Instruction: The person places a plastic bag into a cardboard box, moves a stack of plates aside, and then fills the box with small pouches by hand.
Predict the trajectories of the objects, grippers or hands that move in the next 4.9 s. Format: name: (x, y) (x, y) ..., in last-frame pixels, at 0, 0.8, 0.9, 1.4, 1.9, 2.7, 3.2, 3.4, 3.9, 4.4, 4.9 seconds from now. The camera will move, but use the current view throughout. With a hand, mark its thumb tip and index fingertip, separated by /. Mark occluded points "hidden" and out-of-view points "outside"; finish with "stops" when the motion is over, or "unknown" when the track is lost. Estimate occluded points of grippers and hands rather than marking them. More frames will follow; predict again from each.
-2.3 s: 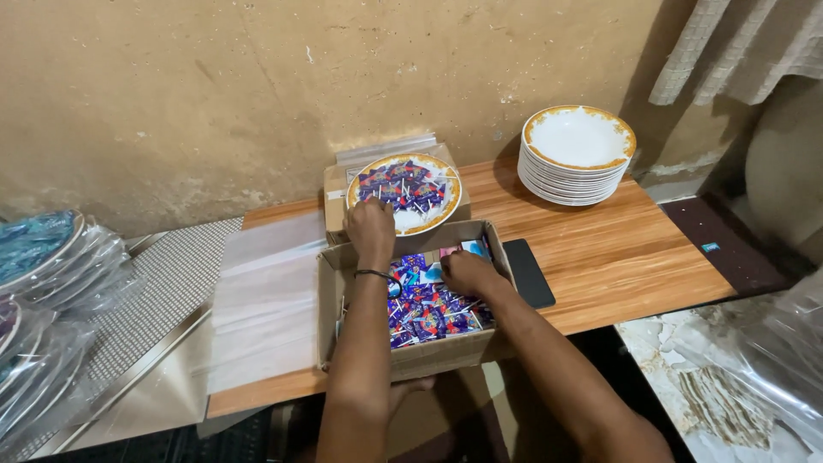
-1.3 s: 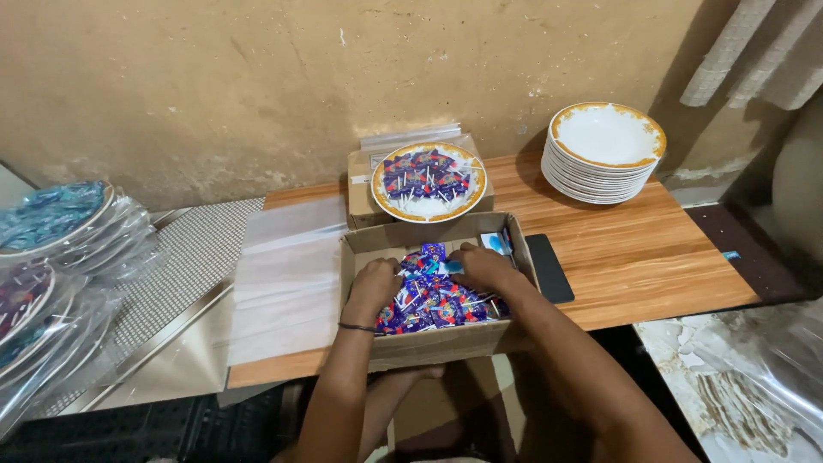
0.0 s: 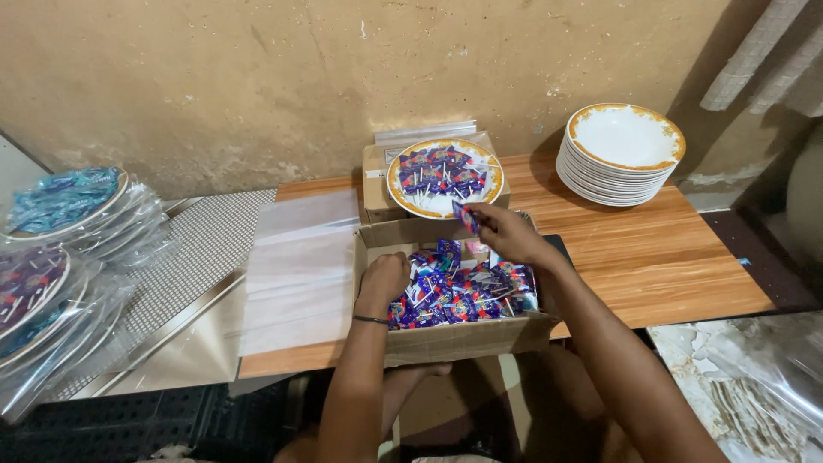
purple wrapped lollipop: (465, 217) (474, 182) (470, 179) (476, 185) hidden hidden hidden hidden hidden hidden hidden
purple wrapped lollipop: hidden hidden hidden hidden hidden (458, 228) (421, 188) (422, 193) stops
left hand: (404, 264)/(404, 266) (407, 263)/(405, 265) (406, 264)/(405, 265) (404, 260)/(404, 259) (408, 263)/(405, 265) (436, 246)/(432, 242) (429, 203)/(424, 202) (427, 210)/(422, 208) (438, 213)/(436, 215) (421, 207)/(415, 204) (422, 295)/(406, 275)
right hand: (486, 235)/(464, 209) (483, 188)/(485, 184) (477, 189)/(483, 185) (480, 219)/(474, 210) (482, 277)/(484, 275) stops

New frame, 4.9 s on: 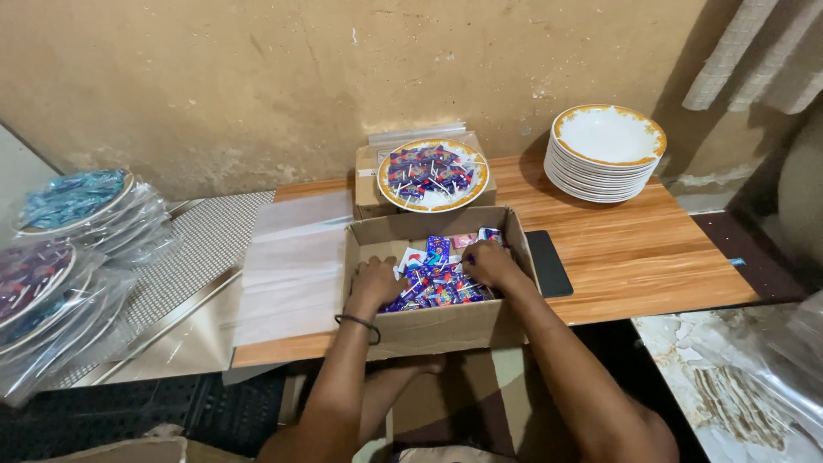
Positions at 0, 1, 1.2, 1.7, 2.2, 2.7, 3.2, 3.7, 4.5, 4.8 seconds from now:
purple wrapped lollipop: hidden hidden hidden (481, 180) (472, 173) (462, 174) hidden hidden hidden hidden
blue lollipop in white-backed wrapper: hidden hidden hidden hidden hidden hidden (392, 245) (412, 190) (433, 176) (432, 177)
left hand: (406, 280)/(392, 264) (427, 288)/(411, 287) (412, 277)/(407, 277) (404, 262)/(400, 262) (405, 262)/(401, 263) (401, 258)/(400, 259) (389, 241)/(385, 242) (412, 195)/(410, 195) (429, 189)/(422, 183) (415, 205)/(404, 210)
right hand: (465, 265)/(464, 262) (454, 282)/(445, 275) (449, 288)/(446, 285) (499, 191)/(497, 181) (482, 176)/(487, 179) (467, 204)/(460, 195) (456, 268)/(462, 249) (444, 261)/(450, 250) stops

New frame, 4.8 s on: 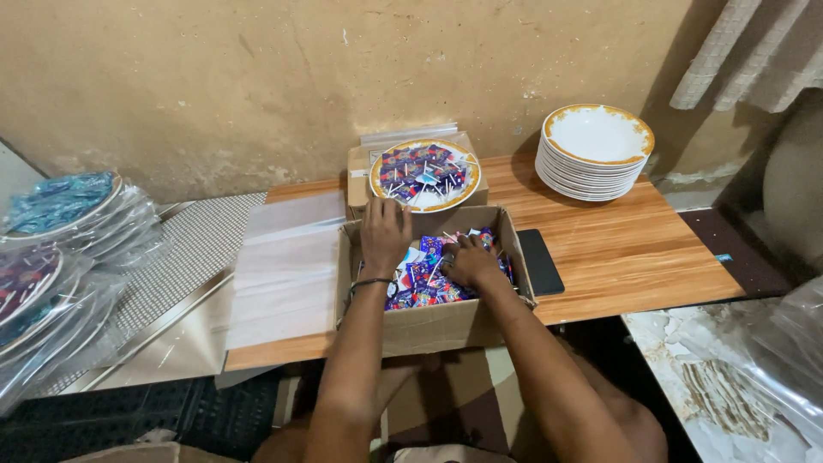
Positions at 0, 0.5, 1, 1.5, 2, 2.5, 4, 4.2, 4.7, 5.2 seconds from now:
purple wrapped lollipop: hidden hidden hidden (445, 250) (470, 242) (434, 193) (437, 192) hidden hidden hidden
purple wrapped lollipop: hidden hidden hidden hidden hidden hidden hidden hidden (416, 215) (413, 194)
left hand: (409, 208)/(398, 213) (409, 265)/(404, 252) (409, 264)/(398, 248) (401, 255)/(397, 254) (391, 259)/(391, 254) (394, 261)/(393, 260) (394, 256)/(395, 252) (385, 252)/(388, 247) (393, 231)/(399, 231) (392, 201)/(398, 206)
right hand: (441, 265)/(444, 253) (449, 262)/(445, 263) (453, 252)/(450, 254) (456, 241)/(455, 237) (486, 234)/(490, 237) (461, 192)/(462, 191) (442, 231)/(439, 225) (450, 260)/(452, 255) (450, 271)/(444, 263) (449, 270)/(443, 263)

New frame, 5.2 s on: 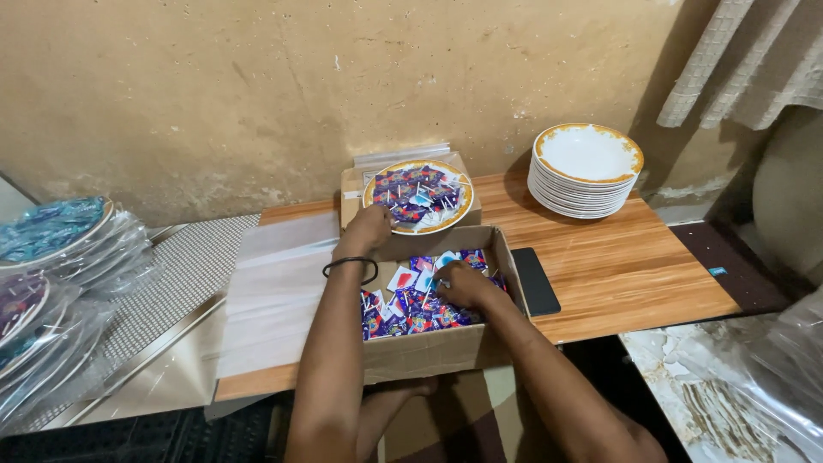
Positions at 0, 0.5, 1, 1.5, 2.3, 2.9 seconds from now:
left hand: (385, 222)/(391, 226) (378, 218)/(381, 214) (397, 220)/(392, 210) (402, 291)/(385, 282) (405, 311)/(395, 311) (408, 313)/(402, 313)
right hand: (442, 289)/(436, 282) (442, 290)/(436, 284) (441, 291)/(436, 282) (442, 294)/(426, 263) (433, 308)/(431, 297) (454, 274)/(451, 272)

